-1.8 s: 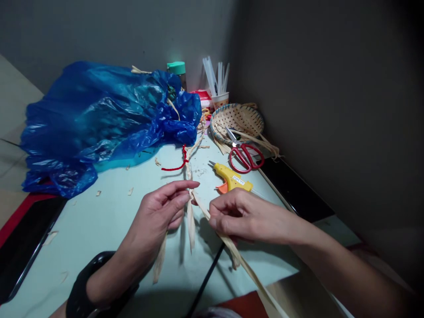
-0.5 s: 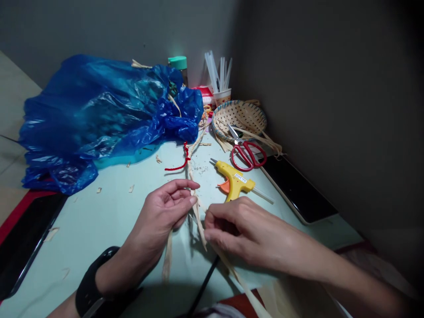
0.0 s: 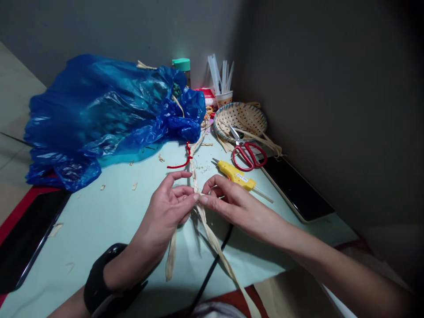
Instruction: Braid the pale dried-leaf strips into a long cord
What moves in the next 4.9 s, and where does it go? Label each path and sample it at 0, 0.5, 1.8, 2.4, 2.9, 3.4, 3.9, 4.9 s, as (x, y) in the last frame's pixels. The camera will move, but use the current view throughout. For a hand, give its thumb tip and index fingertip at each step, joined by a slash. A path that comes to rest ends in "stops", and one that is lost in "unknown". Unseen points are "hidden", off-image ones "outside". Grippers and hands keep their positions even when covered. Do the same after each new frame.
pale dried-leaf braid: (197, 194) (196, 195) (198, 195) (196, 196) (186, 197) (185, 201) (186, 203) (188, 201)
left hand: (204, 191)/(192, 175) (203, 195)/(194, 189) (202, 196)/(199, 191) (201, 200)/(196, 194) (195, 202)/(189, 190) (189, 209)/(184, 198) (183, 217)/(186, 223) (198, 209)/(195, 204)
right hand: (201, 197)/(206, 199) (198, 209)/(201, 204) (214, 206)/(200, 204) (209, 233)/(199, 235) (195, 216)/(200, 214) (190, 212)/(197, 226) (190, 208)/(202, 226) (193, 207)/(197, 226)

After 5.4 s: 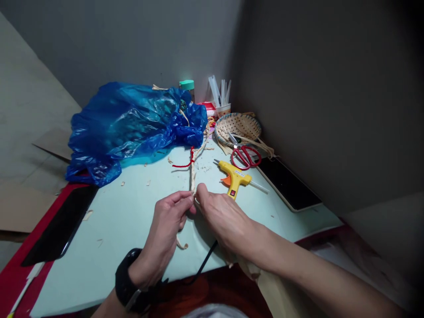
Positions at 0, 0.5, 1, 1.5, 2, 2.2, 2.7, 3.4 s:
left hand: (196, 196)/(199, 196) (197, 199)/(201, 197) (198, 197)/(199, 195) (199, 202)/(192, 193) (191, 203)/(188, 210) (204, 215)/(204, 218) (199, 214)/(193, 212) (203, 204)/(198, 202)
right hand: (206, 208)/(198, 202) (200, 209)/(195, 210) (204, 194)/(199, 195) (193, 197)/(199, 211) (197, 201)/(200, 213) (198, 201)/(207, 214) (198, 201)/(196, 214) (202, 200)/(204, 214)

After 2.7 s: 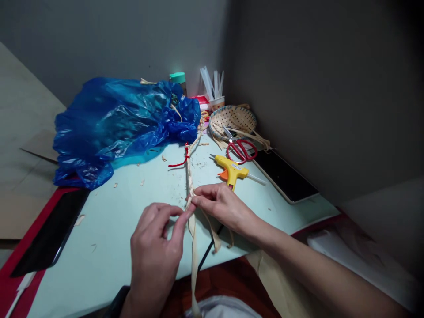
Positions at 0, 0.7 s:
left hand: (194, 212)/(188, 211) (198, 202)/(193, 200)

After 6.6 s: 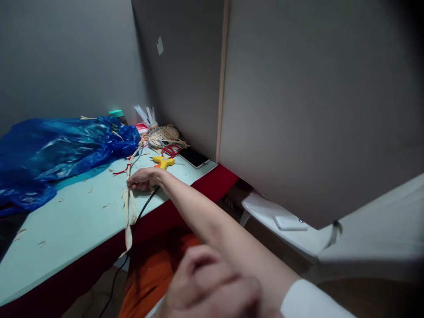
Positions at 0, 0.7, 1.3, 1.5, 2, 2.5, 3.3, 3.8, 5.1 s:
left hand: (239, 297)/(257, 288) (123, 178)/(126, 181) (136, 183)/(133, 184) (138, 182)/(133, 188) (135, 186)/(133, 190) (132, 183)/(134, 185) (130, 187)/(133, 194) (132, 193)/(135, 194) (135, 184)/(135, 193)
right hand: (122, 174)/(126, 177) (124, 185)/(127, 189) (134, 183)/(137, 187) (136, 184)/(138, 189) (135, 182)/(140, 187) (132, 183)/(136, 190) (133, 186)/(136, 190) (128, 183)/(130, 187) (140, 184)/(143, 190)

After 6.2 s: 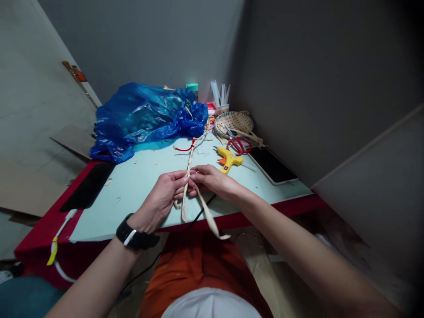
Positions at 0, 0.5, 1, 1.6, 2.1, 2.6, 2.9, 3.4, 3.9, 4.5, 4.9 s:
pale dried-leaf braid: (188, 172) (190, 174) (193, 170) (196, 170) (194, 175) (194, 174) (195, 169) (195, 172) (194, 171) (194, 169) (198, 167)
left hand: (196, 179)/(198, 177) (195, 185)/(193, 186) (193, 189)/(194, 189) (200, 177)/(196, 178) (197, 182)/(194, 189) (198, 182)/(197, 186) (200, 183)/(199, 186) (200, 180)/(198, 180) (199, 181)/(199, 179) (201, 197)/(208, 199) (204, 179)/(203, 177)
right hand: (190, 177)/(187, 177) (192, 178)/(195, 184) (192, 177)/(189, 181) (196, 173)/(198, 181) (200, 183)/(194, 176) (200, 179)/(204, 185) (200, 179)/(201, 186) (204, 175)/(205, 181) (196, 177)/(199, 189) (196, 177)/(191, 187) (198, 177)/(195, 186)

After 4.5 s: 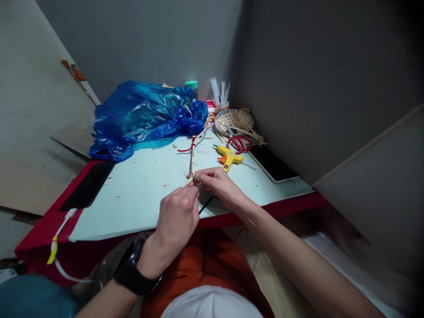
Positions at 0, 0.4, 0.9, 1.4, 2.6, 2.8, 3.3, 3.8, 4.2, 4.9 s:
left hand: (200, 196)/(207, 198) (202, 177)/(202, 175) (204, 179)/(204, 175) (203, 181)/(200, 182) (201, 177)/(197, 178) (198, 178)/(197, 182) (192, 180)/(191, 180) (195, 206)/(204, 183) (194, 180)/(189, 175) (201, 180)/(198, 181)
right hand: (195, 176)/(190, 186) (196, 175)/(193, 185) (200, 177)/(198, 172) (199, 179)/(202, 180) (196, 175)/(197, 187) (198, 175)/(195, 185) (198, 177)/(197, 191) (198, 178)/(193, 189) (199, 176)/(197, 188) (205, 186)/(204, 192)

